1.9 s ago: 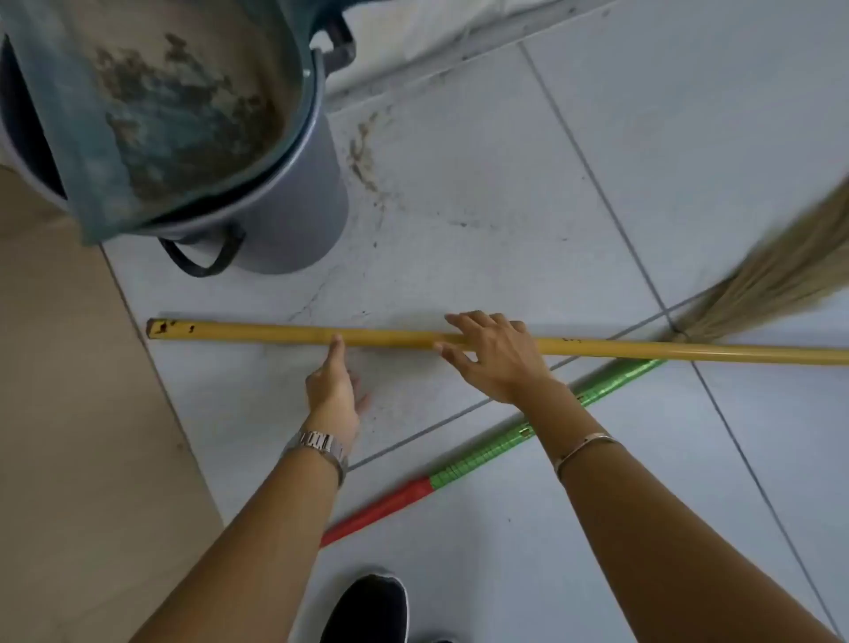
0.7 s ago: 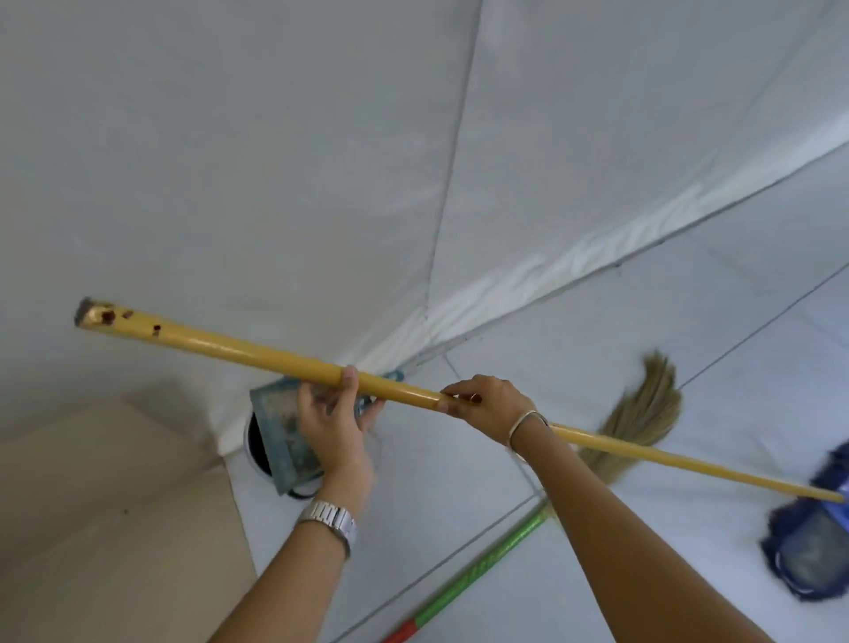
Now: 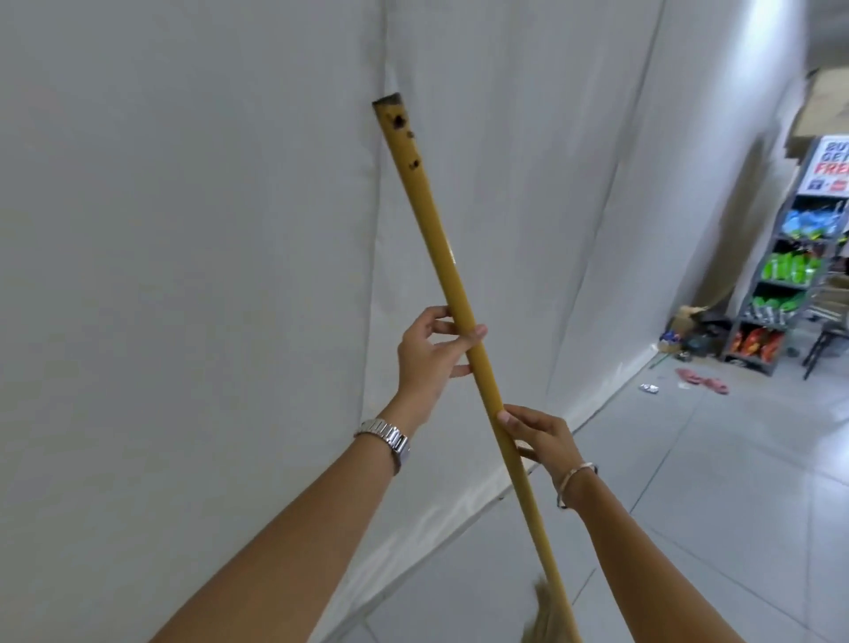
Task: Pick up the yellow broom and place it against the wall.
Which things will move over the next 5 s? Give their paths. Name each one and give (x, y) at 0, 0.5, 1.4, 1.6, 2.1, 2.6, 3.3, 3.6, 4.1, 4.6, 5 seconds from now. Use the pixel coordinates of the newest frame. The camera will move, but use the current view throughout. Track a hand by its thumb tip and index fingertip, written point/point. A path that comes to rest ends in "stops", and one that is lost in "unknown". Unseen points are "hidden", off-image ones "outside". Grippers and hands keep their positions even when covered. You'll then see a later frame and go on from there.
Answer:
yellow-handled broom with blue mop head: (494, 404) (630, 352) (44, 200) outside hidden outside outside outside outside stops
left hand: (483, 331)/(461, 317) (700, 222)/(667, 199) outside outside unknown
right hand: (496, 419)/(494, 414) (662, 370)/(632, 359) outside outside unknown

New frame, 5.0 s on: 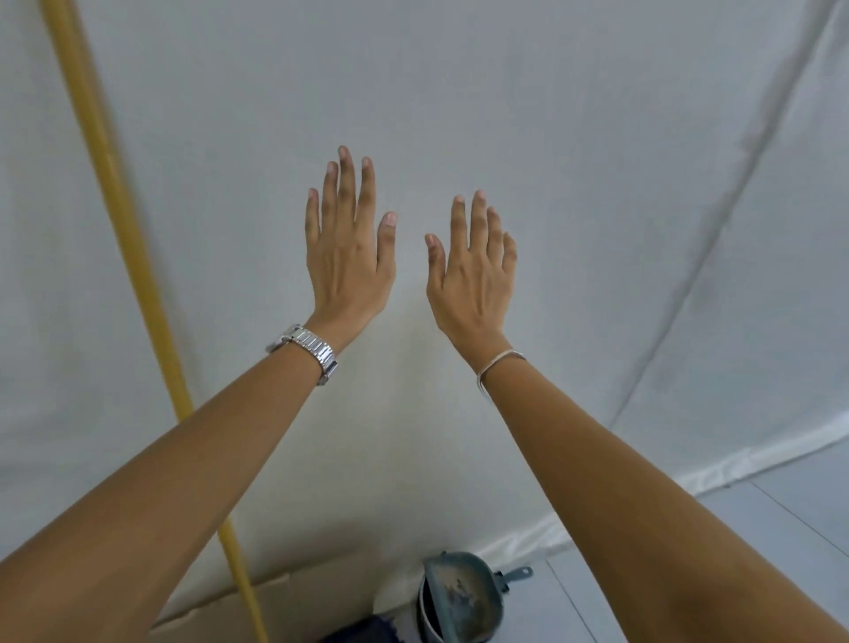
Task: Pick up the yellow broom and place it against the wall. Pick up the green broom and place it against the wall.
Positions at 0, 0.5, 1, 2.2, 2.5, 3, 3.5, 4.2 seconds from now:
straw broom with green and red handle: hidden outside outside outside outside (592, 615) (610, 537) outside
left hand: (385, 209)/(361, 157) (638, 373)/(621, 337) (606, 555)/(585, 526) outside outside (503, 537)/(504, 533) (588, 467)/(581, 459) (316, 364)/(308, 354)
right hand: (434, 237)/(464, 200) (658, 372)/(666, 346) (639, 543)/(643, 520) outside outside (537, 589)/(531, 581) (585, 553)/(572, 547) (340, 510)/(333, 500)

